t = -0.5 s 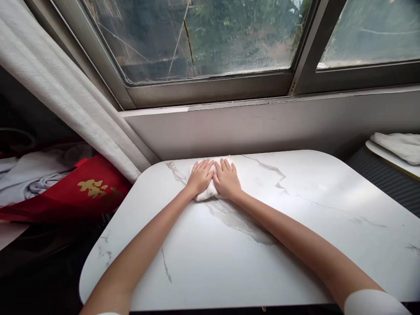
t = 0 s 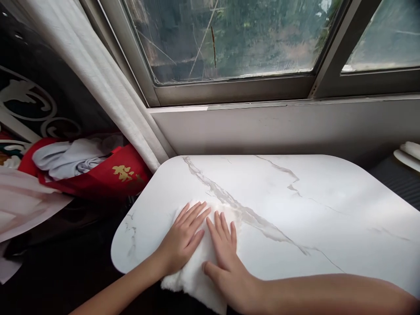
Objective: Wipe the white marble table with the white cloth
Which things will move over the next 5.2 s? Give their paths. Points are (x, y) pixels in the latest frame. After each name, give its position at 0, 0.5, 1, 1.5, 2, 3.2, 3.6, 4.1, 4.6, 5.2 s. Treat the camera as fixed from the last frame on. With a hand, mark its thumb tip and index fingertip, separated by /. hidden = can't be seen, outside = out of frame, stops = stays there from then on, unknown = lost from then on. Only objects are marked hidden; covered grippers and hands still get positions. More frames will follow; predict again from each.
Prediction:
white cloth: (200, 254) (193, 183) (175, 177) (144, 240) (196, 168) (248, 186) (265, 171) (309, 245) (320, 202) (354, 191)
left hand: (202, 229)/(212, 208) (193, 174)/(196, 166) (175, 169)/(180, 162) (140, 226)/(152, 206) (195, 161)/(199, 156) (249, 175)/(250, 166) (266, 164)/(265, 157) (317, 235)/(310, 209) (325, 196)/(322, 181) (369, 191)/(358, 174)
right hand: (209, 266)/(206, 217) (195, 177)/(196, 166) (174, 172)/(179, 161) (124, 248)/(140, 210) (196, 164)/(200, 154) (254, 175)/(252, 164) (271, 166)/(268, 156) (317, 236)/(310, 208) (328, 192)/(319, 179) (362, 183)/(350, 171)

